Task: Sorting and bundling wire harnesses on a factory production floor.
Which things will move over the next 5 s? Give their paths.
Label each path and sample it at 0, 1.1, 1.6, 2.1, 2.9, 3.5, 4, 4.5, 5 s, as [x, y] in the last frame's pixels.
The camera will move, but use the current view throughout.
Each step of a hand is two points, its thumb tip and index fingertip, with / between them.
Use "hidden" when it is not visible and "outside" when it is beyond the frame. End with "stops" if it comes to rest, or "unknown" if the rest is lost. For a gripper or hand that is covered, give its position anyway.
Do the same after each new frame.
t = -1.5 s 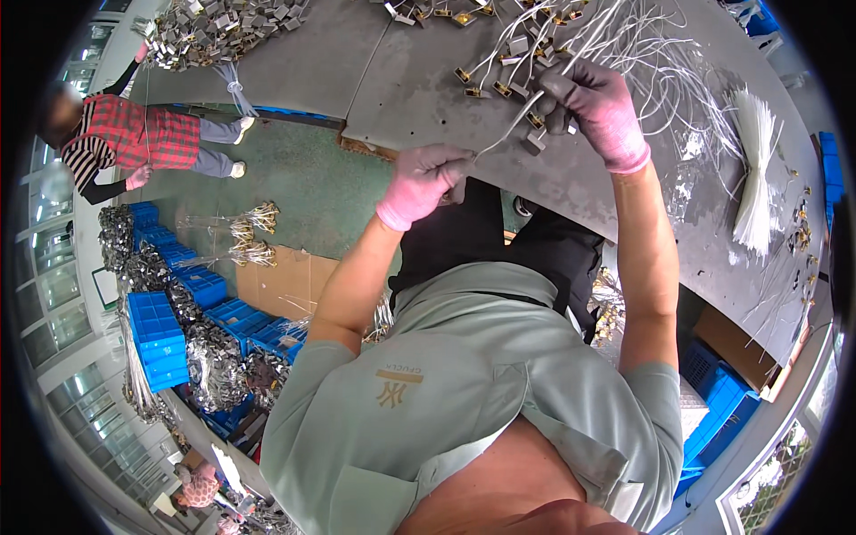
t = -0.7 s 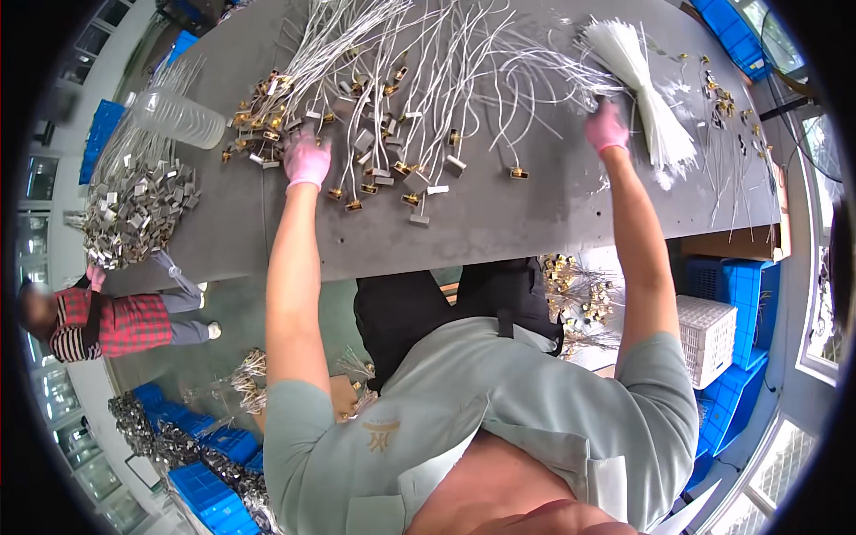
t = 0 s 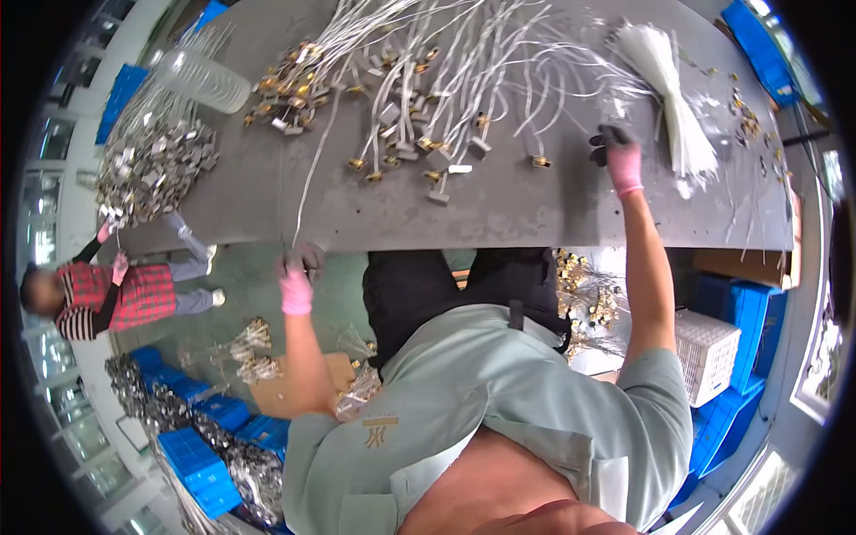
white wire harness with metal connector: [314, 163] [446, 200] [415, 192] [405, 175] hidden hidden hidden hidden hidden
white wire harness with metal connector: hidden hidden hidden hidden hidden [330, 112] [403, 241] [457, 198] [452, 194]
thin white sleeve tube: [615, 104] [565, 57] [433, 141] [421, 132] hidden hidden hidden hidden hidden
thin white sleeve tube: hidden hidden hidden hidden hidden [579, 92] [571, 103] [602, 90] [537, 106]
left hand: [303, 247]/[310, 266] [353, 303]/[356, 319] [410, 255]/[405, 253] [345, 198]/[380, 197] [364, 87]/[350, 73] [308, 171]/[308, 172] [346, 314]/[344, 315] [354, 295]/[354, 316] [365, 286]/[366, 306]
right hand: [605, 130]/[601, 126] [560, 62]/[548, 63] [412, 192]/[417, 196] [387, 192]/[392, 196] [581, 132]/[579, 127] [588, 119]/[577, 121] [556, 135]/[550, 125] [593, 100]/[585, 96] [486, 148]/[478, 149]

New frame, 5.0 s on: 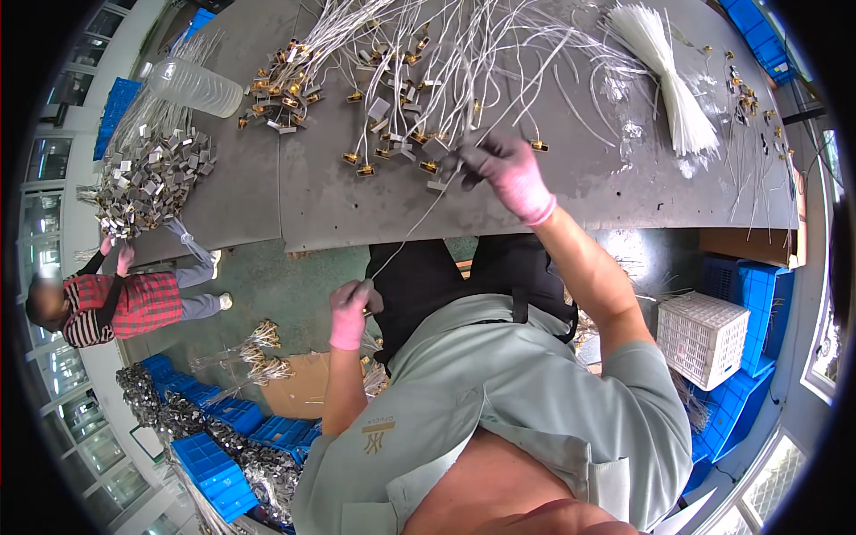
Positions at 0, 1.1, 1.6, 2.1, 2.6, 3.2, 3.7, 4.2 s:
white wire harness with metal connector: [445, 187] [449, 185] [410, 181] [415, 128] [396, 78] hidden hidden hidden
white wire harness with metal connector: hidden hidden hidden hidden hidden hidden [297, 96] [314, 227]
thin white sleeve tube: [524, 91] [528, 78] [419, 117] [438, 79] hidden hidden hidden hidden
left hand: [366, 285]/[368, 305] [363, 289]/[368, 310] [363, 234]/[383, 247] [364, 152]/[381, 152] [396, 122]/[374, 107] [347, 122]/[341, 112] [273, 135]/[280, 128] [289, 342]/[292, 327]
right hand: [475, 138]/[468, 139] [501, 118]/[491, 122] [404, 196]/[403, 198] [407, 114]/[409, 127] [457, 78]/[465, 74] [611, 131]/[613, 129] [537, 116]/[526, 109] [356, 190]/[348, 189]

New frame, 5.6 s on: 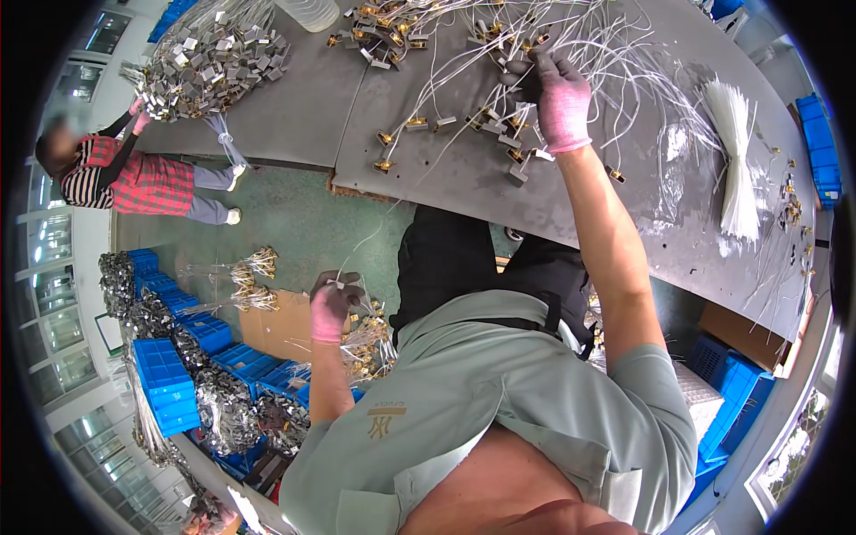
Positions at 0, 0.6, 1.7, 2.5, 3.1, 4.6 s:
white wire harness with metal connector: [428, 171] [477, 179] [418, 110] [460, 135] [632, 140] hidden
bundle of white wire harnesses: [575, 74] [575, 74] [575, 74] [575, 74] [575, 74] [555, 95]
left hand: [329, 284]/[341, 277] [390, 251]/[393, 244] outside [371, 32]/[363, 27] [434, 96]/[432, 94] [542, 108]/[512, 91]
right hand: [538, 53]/[525, 56] [539, 82]/[532, 81] [419, 126]/[427, 134] [467, 181]/[459, 184] [632, 126]/[618, 135] [624, 118]/[648, 108]

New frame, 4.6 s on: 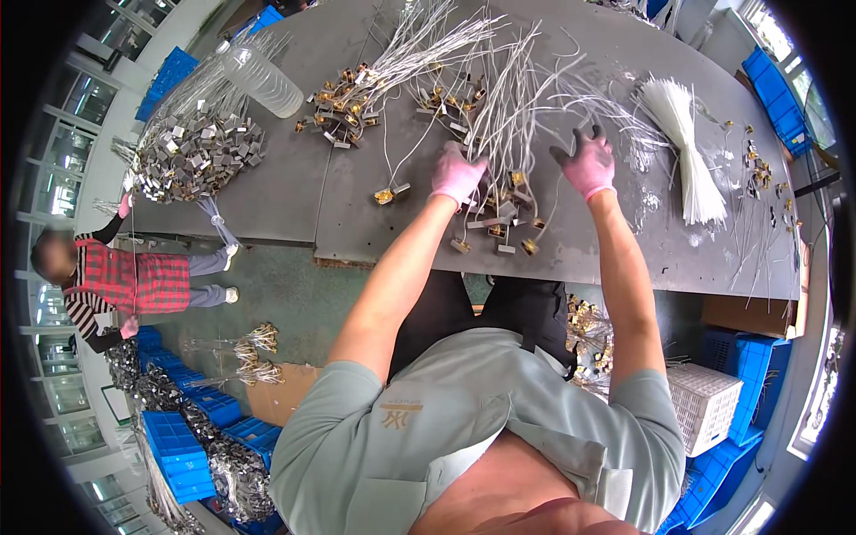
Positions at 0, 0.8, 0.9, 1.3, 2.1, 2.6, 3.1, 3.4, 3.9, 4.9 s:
bundle of white wire harnesses: [495, 144] [500, 152] [498, 152] [476, 144] [482, 156] [497, 54] [508, 61] [493, 78] [503, 72] [510, 110]
left hand: [485, 160]/[456, 150] [509, 142]/[504, 147] [512, 134]/[509, 144] [489, 141]/[484, 143] [491, 155]/[493, 128] [534, 83]/[519, 17] [522, 56]/[522, 37] [528, 22]/[522, 2] outside [517, 69]/[528, 73]
right hand: [559, 149]/[581, 131] [493, 162]/[501, 150] [482, 174]/[497, 153] [573, 204]/[582, 188] [499, 161]/[486, 132] [497, 52]/[511, 1] [488, 40]/[504, 27] [524, 49]/outside [502, 130]/[518, 46] [618, 229]/[635, 212]

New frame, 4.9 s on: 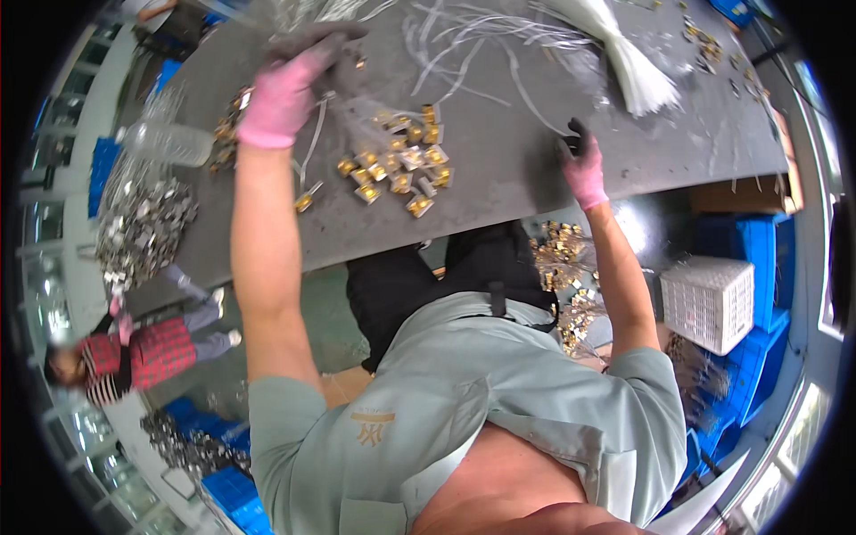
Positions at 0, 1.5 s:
bundle of white wire harnesses: [334, 80] [389, 54]
thin white tying strip: [531, 102] [356, 34]
left hand: [336, 32]/[360, 27] [404, 71]/[412, 33]
right hand: [560, 143]/[573, 120] [475, 29]/[461, 35]

